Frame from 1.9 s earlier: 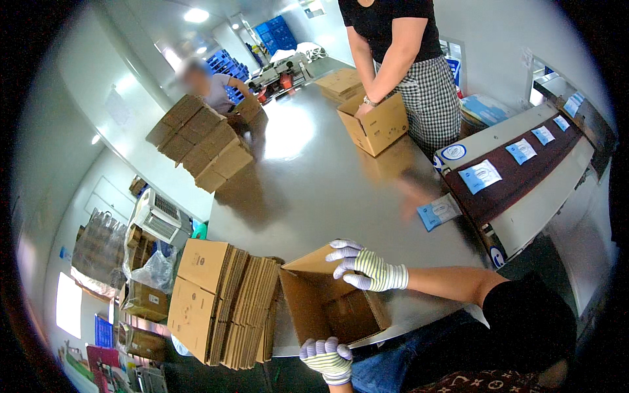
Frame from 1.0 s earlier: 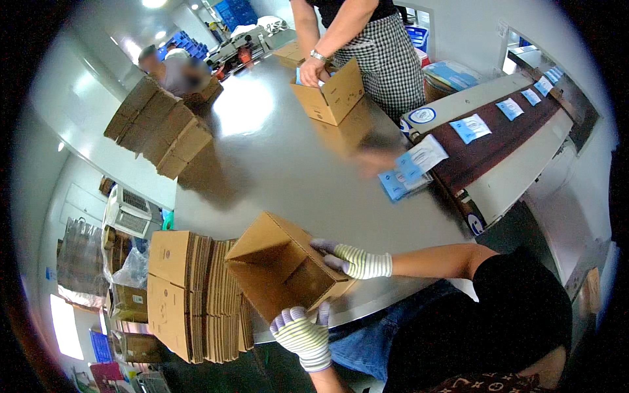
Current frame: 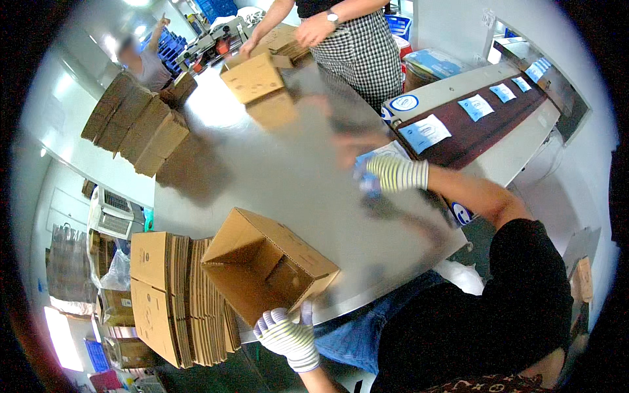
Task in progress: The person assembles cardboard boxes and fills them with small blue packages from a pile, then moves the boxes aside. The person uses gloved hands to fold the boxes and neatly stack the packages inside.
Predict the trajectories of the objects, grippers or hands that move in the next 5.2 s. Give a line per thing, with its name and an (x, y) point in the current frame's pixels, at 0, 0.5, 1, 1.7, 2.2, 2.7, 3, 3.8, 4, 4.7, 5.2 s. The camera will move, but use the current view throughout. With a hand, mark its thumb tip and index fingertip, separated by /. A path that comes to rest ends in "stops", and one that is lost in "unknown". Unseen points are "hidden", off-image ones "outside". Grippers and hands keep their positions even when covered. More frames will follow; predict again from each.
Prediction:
brown cardboard box: (265, 267) (262, 269) (247, 275) (243, 277) (271, 269) (292, 268) (286, 259) (283, 255) (284, 258) (287, 259) (293, 261)
bunch of blue packages: (378, 167) (387, 177) (293, 241) (299, 289) (329, 273) stops
bunch of blue packages: hidden hidden (386, 160) (386, 160) (386, 160) (386, 160) (386, 160) (402, 227) (403, 230) (368, 187) (306, 267)
left hand: (309, 299)/(284, 315) (309, 300)/(286, 316) (308, 299)/(290, 313) (318, 300)/(302, 312) (344, 296)/(326, 313) (349, 294)/(326, 311) (337, 292)/(313, 310) (355, 297)/(331, 308) (355, 301)/(333, 311) (360, 304)/(343, 311) (366, 311)/(359, 310)
right hand: (366, 191)/(363, 179) (392, 180)/(389, 170) (335, 250)/(313, 217) (313, 277)/(302, 275) (319, 279)/(305, 274) (349, 70)/(344, 55) (403, 134)/(395, 120) (420, 241)/(394, 213) (415, 247)/(392, 231) (394, 212)/(371, 197) (312, 267)/(292, 256)

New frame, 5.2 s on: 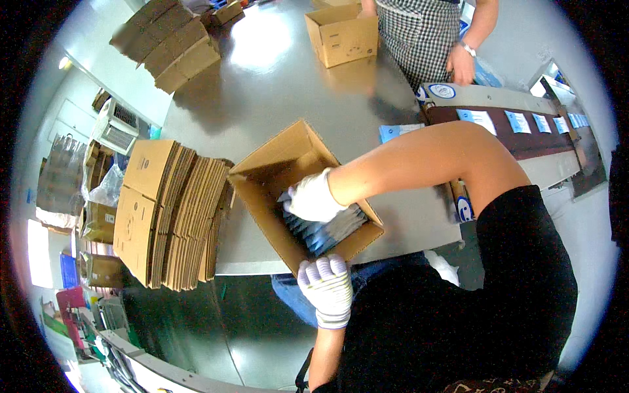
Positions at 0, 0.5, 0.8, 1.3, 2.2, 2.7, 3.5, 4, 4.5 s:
brown cardboard box: (303, 195) (292, 190) (291, 192) (293, 189) (312, 180) (317, 184) (251, 5) stops
brown cardboard box: (139, 201) (139, 201) (139, 201) (139, 201) (139, 201) (139, 201) (139, 201) (139, 201) (136, 217)
bunch of blue packages: (305, 208) (314, 196) (314, 196) (314, 196) (314, 196) (314, 196) hidden hidden hidden
bunch of blue packages: (400, 133) (400, 133) (400, 133) (406, 155) (294, 184) (298, 173) hidden hidden hidden
left hand: (346, 262)/(341, 258) (337, 241)/(322, 239) (337, 242)/(321, 241) (337, 243)/(322, 240) (338, 242)/(333, 241) (333, 257)/(321, 244) (164, 268)/(140, 262) (161, 274)/(142, 263) (145, 278)/(141, 275)
right hand: (310, 210)/(295, 196) (424, 117)/(422, 100) (425, 118)/(422, 105) (411, 153)/(409, 144) (295, 186)/(292, 180) (354, 252)/(346, 235) (263, 162)/(261, 108) (285, 186)/(278, 159) (308, 221)/(300, 201)

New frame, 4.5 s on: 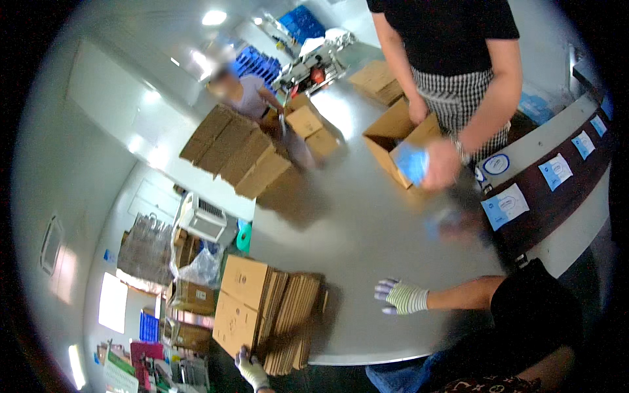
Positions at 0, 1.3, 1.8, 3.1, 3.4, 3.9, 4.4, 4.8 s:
brown cardboard box: (241, 305) (240, 300) (294, 327) (376, 312) (364, 310) (351, 325) (359, 325) (358, 332)
left hand: (244, 347)/(241, 345) (256, 346)/(247, 338) outside/(243, 388) (298, 358)/(297, 355) (296, 357)/(291, 354) (352, 327)/(349, 321) (318, 336)/(323, 331) (346, 339)/(344, 339)
right hand: (385, 309)/(379, 293) (410, 305)/(406, 289) (389, 285)/(396, 248) (388, 261)/(393, 245) (378, 256)/(385, 239) (375, 301)/(368, 279) (347, 304)/(346, 289) (357, 312)/(355, 291)

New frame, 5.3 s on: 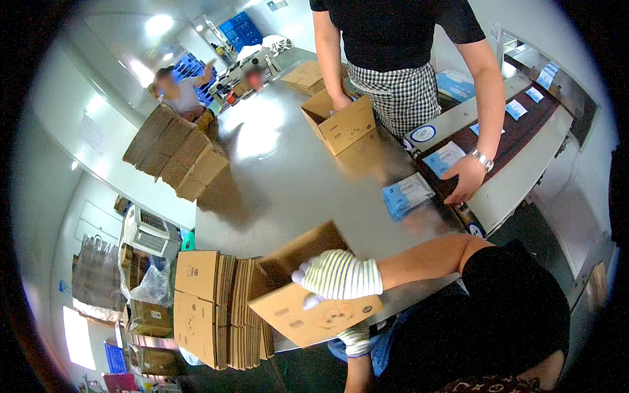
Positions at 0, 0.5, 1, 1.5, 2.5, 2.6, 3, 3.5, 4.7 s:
brown cardboard box: (313, 290) (316, 294) (298, 286) stops
bunch of blue packages: hidden hidden (407, 198) (407, 198) (407, 198) (407, 198) (407, 198) (410, 212) (346, 300)
left hand: (330, 318)/(334, 304) (315, 335)/(310, 331) (320, 315)/(320, 322) (316, 317)/(319, 321) (321, 315)/(319, 324) (323, 315)/(318, 324) (333, 312)/(317, 319) (332, 310)/(315, 320) (353, 318)/(344, 315)
right hand: (308, 302)/(309, 275) (323, 293)/(321, 280) (338, 315)/(326, 293) (336, 314)/(325, 293) (337, 310)/(319, 281) (339, 308)/(320, 277) (400, 190)/(399, 179) (415, 215)/(405, 204) (329, 309)/(301, 288)

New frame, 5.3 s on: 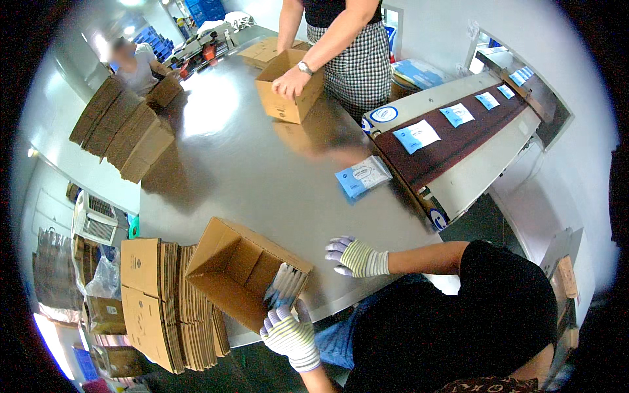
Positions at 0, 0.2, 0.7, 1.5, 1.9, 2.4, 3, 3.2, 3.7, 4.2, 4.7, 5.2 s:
bunch of blue packages: (363, 178) (363, 178) (363, 178) (356, 237) (226, 286) (265, 280) stops
bunch of blue packages: hidden hidden hidden hidden (364, 176) (364, 176) (364, 176) (364, 176) (364, 176) (363, 187) (356, 247) (343, 233)
left hand: (298, 303)/(286, 312) (300, 303)/(290, 312) (303, 303)/(295, 314) (306, 306)/(292, 311) (312, 313)/(301, 314) (316, 316)/(302, 313) (306, 306)/(298, 310) (303, 307)/(296, 311) (302, 308)/(297, 313) (302, 309)/(294, 314) stops
right hand: (337, 270)/(328, 255) (339, 266)/(330, 252) (367, 157)/(362, 147) (366, 247)/(354, 216) (241, 275)/(228, 262) (259, 280)/(226, 259) (338, 270)/(330, 256) (337, 269)/(326, 255) (353, 159)/(353, 144) (364, 199)/(361, 179) (369, 259)/(352, 226) (351, 243)/(337, 225)

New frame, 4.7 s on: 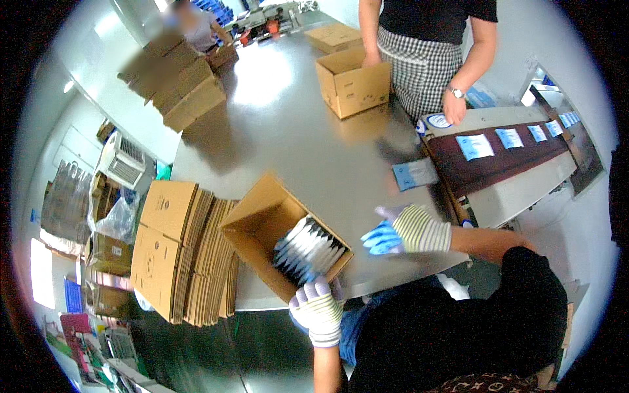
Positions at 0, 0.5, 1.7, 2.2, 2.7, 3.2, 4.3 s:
brown cardboard box: (283, 236) (282, 235) (293, 235) (319, 223) (271, 30) stops
bunch of blue packages: (388, 237) (380, 220) (288, 226) (326, 210) hidden hidden hidden
left hand: (333, 282)/(321, 279) (329, 280)/(318, 279) (334, 289)/(326, 288) (333, 290)/(323, 276) (271, 308)/(258, 299) (189, 296)/(162, 290) (178, 308)/(170, 302)
right hand: (397, 252)/(389, 217) (383, 232)/(374, 212) (289, 233)/(271, 209) (343, 287)/(338, 276) (295, 240)/(273, 205) (358, 271)/(346, 246) (354, 270)/(344, 248)

